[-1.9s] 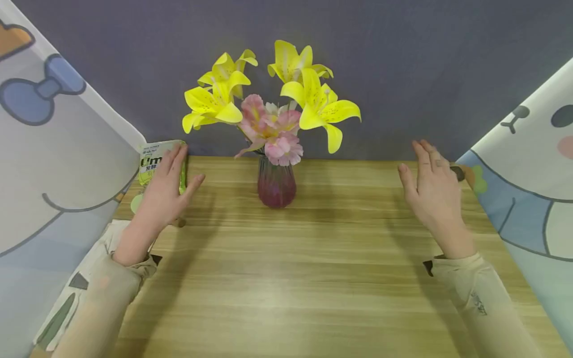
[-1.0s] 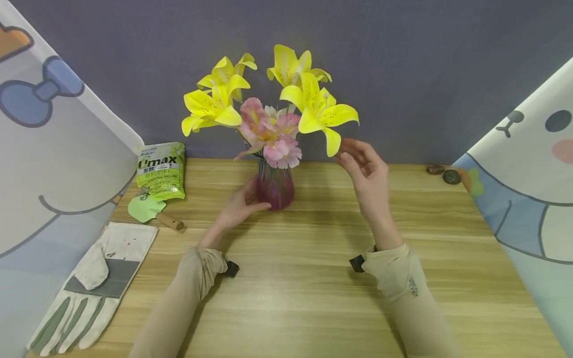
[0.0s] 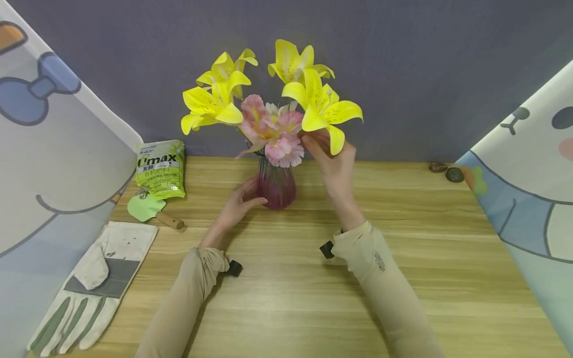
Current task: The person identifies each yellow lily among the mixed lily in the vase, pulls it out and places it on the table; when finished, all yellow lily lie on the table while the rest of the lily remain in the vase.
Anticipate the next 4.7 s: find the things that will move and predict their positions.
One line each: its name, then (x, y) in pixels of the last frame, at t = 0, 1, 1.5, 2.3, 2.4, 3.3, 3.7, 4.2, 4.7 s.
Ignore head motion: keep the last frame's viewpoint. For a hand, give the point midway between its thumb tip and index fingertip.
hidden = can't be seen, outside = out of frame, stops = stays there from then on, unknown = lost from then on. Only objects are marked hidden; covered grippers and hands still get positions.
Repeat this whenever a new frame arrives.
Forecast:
yellow lily: (321, 110) (356, 100) (401, 81) (505, 65) (515, 63) (454, 77) (358, 129) (323, 158) (319, 159)
right hand: (304, 131) (323, 115) (357, 95) (444, 75) (452, 73) (422, 103) (354, 154) (325, 180) (320, 181)

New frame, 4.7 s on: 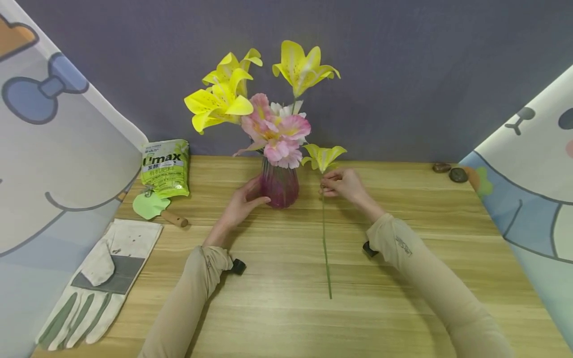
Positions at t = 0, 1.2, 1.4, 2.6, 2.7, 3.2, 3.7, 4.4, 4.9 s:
yellow lily: (301, 72) (301, 72) (301, 72) (297, 71) (297, 71) (307, 70) (328, 73) (382, 67) (421, 64)
right hand: (323, 181) (330, 136) (323, 107) (291, 103) (290, 103) (294, 100) (308, 99) (347, 87) (382, 78)

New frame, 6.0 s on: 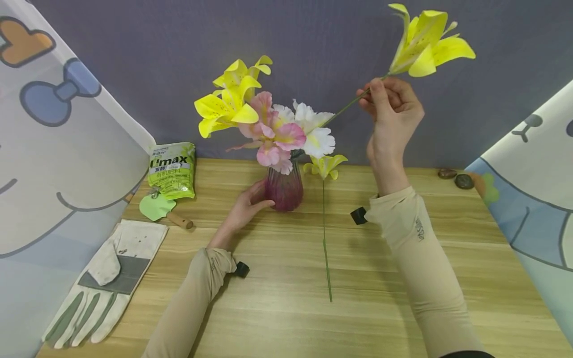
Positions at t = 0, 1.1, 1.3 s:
yellow lily: (421, 50) (454, 36) (458, 39)
right hand: (380, 75) (409, 54) (409, 56)

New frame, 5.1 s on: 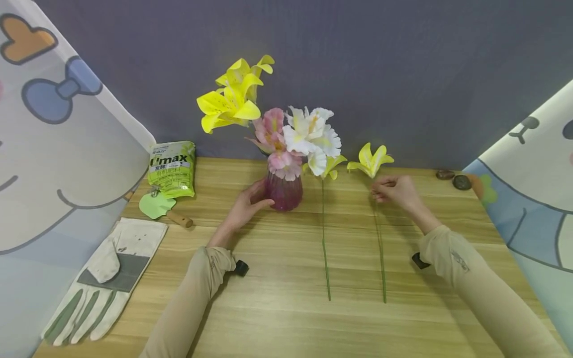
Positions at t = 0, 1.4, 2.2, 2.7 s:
yellow lily: (228, 107) (228, 107) (220, 113) (239, 99)
right hand: (377, 187) (277, 132) (239, 129) (250, 124)

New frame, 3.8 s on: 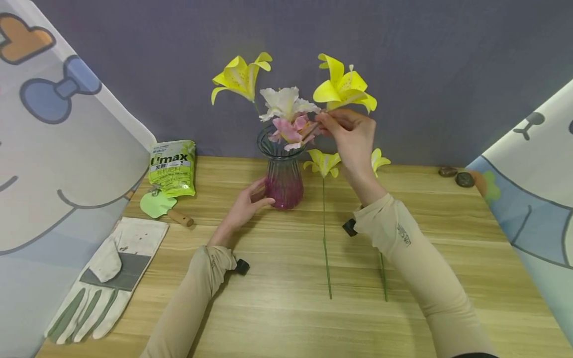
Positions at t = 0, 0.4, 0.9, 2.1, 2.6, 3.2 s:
yellow lily: (345, 89) (354, 85) (365, 82) (426, 58) (465, 52) (505, 55)
right hand: (322, 109) (327, 102) (339, 100) (385, 75) (419, 66) (459, 66)

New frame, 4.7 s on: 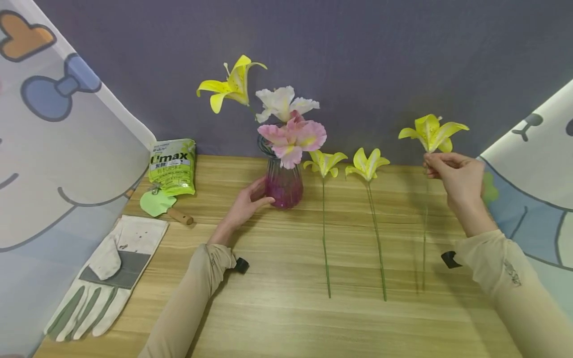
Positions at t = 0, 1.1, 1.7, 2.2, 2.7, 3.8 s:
yellow lily: (432, 135) (407, 172) stops
right hand: (432, 153) (410, 188) (420, 174) (394, 128) (290, 109) (247, 107)

